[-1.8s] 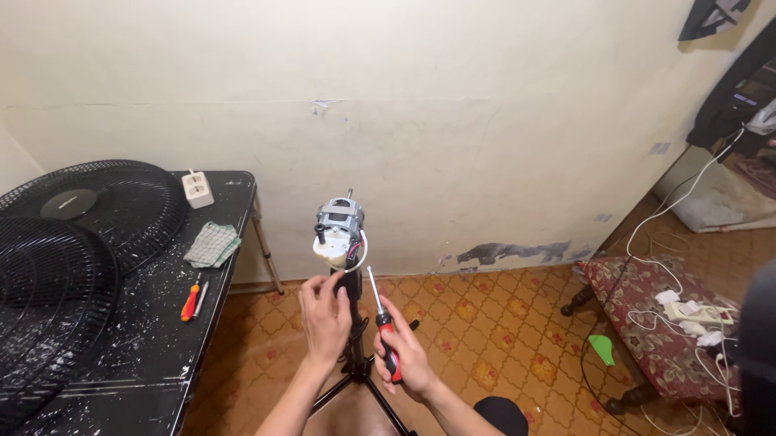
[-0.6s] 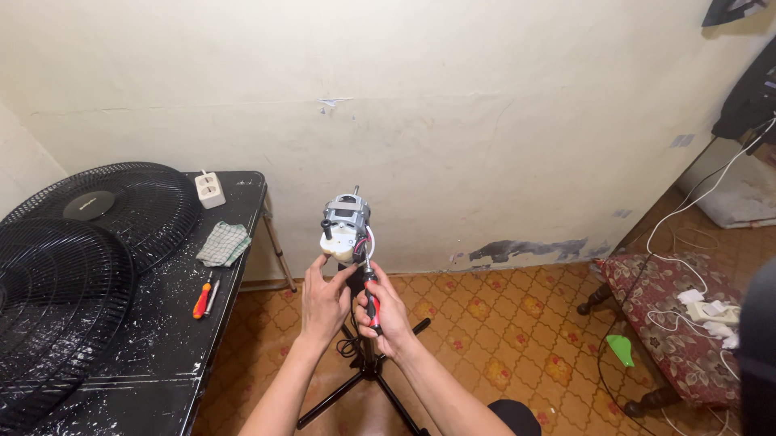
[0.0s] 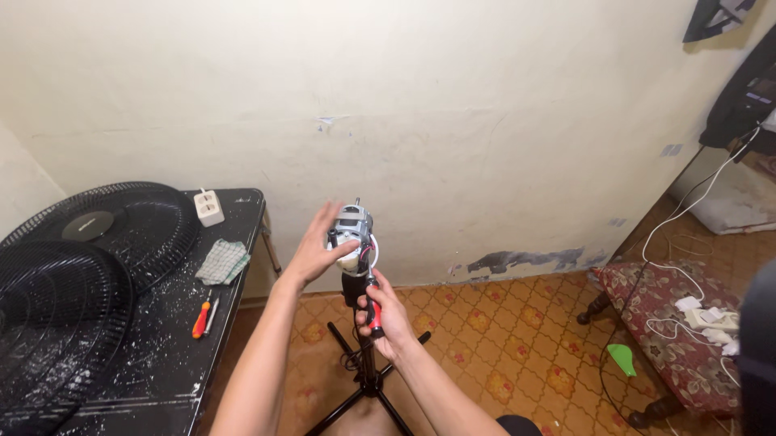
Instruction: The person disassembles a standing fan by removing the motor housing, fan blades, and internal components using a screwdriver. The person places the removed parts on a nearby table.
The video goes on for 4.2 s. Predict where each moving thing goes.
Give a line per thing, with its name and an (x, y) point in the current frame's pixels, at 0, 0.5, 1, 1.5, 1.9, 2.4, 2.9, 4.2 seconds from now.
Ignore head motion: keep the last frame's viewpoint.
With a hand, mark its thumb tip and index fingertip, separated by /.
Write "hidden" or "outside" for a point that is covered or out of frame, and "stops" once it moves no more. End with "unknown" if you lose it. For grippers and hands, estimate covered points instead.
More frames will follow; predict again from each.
red and black screwdriver: (373, 303) (373, 275) (382, 264) (382, 289) (395, 278) (385, 269) (389, 277) (376, 257)
left hand: (356, 246)/(337, 203) (356, 219)/(352, 202) (358, 219)/(354, 203) (360, 221)/(359, 204) (372, 232)/(362, 208) (374, 237)/(364, 211) (375, 237)/(364, 212) (357, 257)/(353, 258)
right hand: (371, 288)/(372, 269) (369, 283)/(373, 259) (383, 284)/(382, 255) (383, 303)/(385, 275) (395, 291)/(393, 264) (381, 274)/(385, 251) (387, 264)/(382, 246) (368, 269)/(385, 239)

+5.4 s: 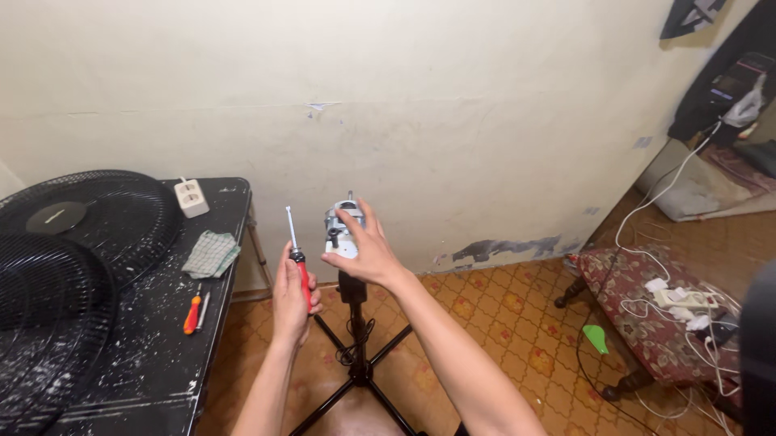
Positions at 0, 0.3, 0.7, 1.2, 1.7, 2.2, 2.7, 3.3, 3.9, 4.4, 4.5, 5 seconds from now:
red and black screwdriver: (299, 264) (309, 270) (337, 257) (345, 237) (351, 235) (350, 236) (351, 236) (353, 235) (343, 252) (339, 257) (342, 255) (350, 252)
fan motor on black stand: (346, 233) (358, 217) (366, 209) (368, 208) (365, 209) (363, 210) (362, 209) (364, 211) (362, 211) (356, 206) (355, 205) (348, 203)
left hand: (291, 262)/(292, 244) (306, 267)/(305, 249) (338, 264)/(332, 238) (345, 243)/(340, 223) (352, 241)/(345, 221) (351, 239)/(344, 219) (352, 241)/(344, 221) (355, 238)/(346, 219) (341, 232)/(345, 218) (339, 265)/(336, 244) (342, 262)/(338, 241) (351, 260)/(344, 238)
right hand: (324, 259)/(338, 209) (338, 241)/(351, 195) (354, 238)/(361, 187) (359, 235)/(363, 186) (359, 234)/(361, 188) (358, 235)/(360, 189) (357, 236)/(360, 190) (360, 238)/(361, 190) (358, 239)/(359, 191) (363, 231)/(361, 185) stops

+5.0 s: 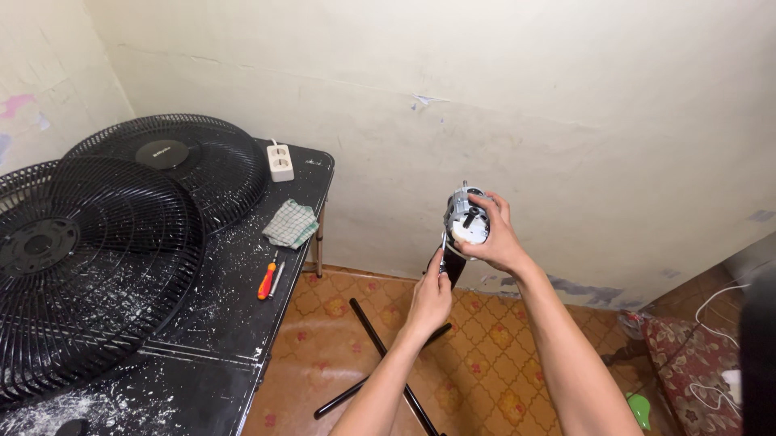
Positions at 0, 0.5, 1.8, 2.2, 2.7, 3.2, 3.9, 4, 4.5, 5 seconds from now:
red and black screwdriver: (443, 266) (444, 265) (439, 273) (429, 287) (506, 319) (484, 338) (473, 327) (474, 322) (478, 303) (473, 299)
fan motor on black stand: (468, 220) (463, 219) (469, 224) (475, 245) (475, 245) (464, 238) (466, 236) (467, 235) (472, 227) (482, 223)
left hand: (443, 275)/(439, 250) (445, 273)/(439, 247) (434, 261)/(439, 246) (429, 280)/(431, 264) (494, 305)/(492, 276) (463, 270)/(479, 237) (470, 271)/(479, 233) (473, 266)/(480, 233) (481, 254)/(478, 217) (487, 246)/(480, 180)
right hand: (461, 245)/(472, 197) (458, 246)/(471, 195) (456, 253)/(472, 201) (484, 276)/(500, 258) (504, 342)/(487, 328) (493, 351)/(472, 345) (483, 336)/(461, 331) (487, 333)/(461, 325) (491, 312)/(463, 305) (485, 305)/(458, 298)

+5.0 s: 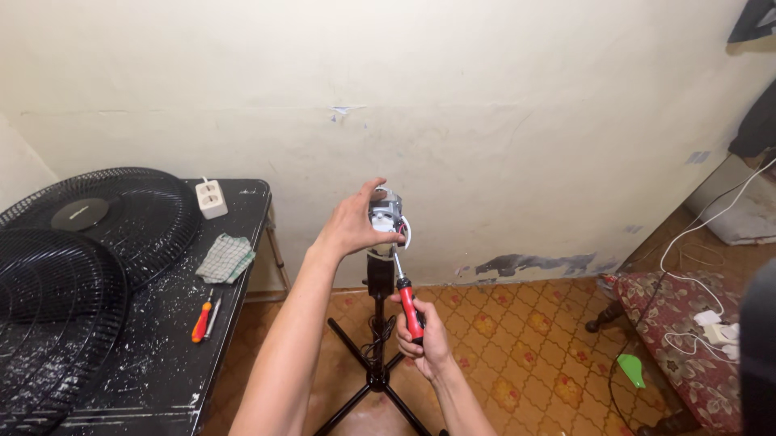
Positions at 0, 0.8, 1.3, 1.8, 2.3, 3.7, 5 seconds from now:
red and black screwdriver: (406, 296) (409, 289) (408, 288) (404, 291) (420, 320) (229, 299) (165, 319)
fan motor on black stand: (384, 220) (383, 223) (384, 225) (384, 228) (388, 231) (362, 244) (360, 240)
left hand: (401, 241)/(382, 178) (401, 240)/(382, 184) (384, 226)/(385, 199) (376, 223)/(385, 202) (381, 226)/(387, 195) (237, 316)/(221, 299) (166, 328)/(149, 320)
right hand: (418, 300)/(392, 299) (423, 293)/(396, 293) (412, 289)/(402, 286) (396, 308)/(413, 268) (416, 323)/(408, 301) (377, 238)/(379, 225) (372, 236)/(361, 224)

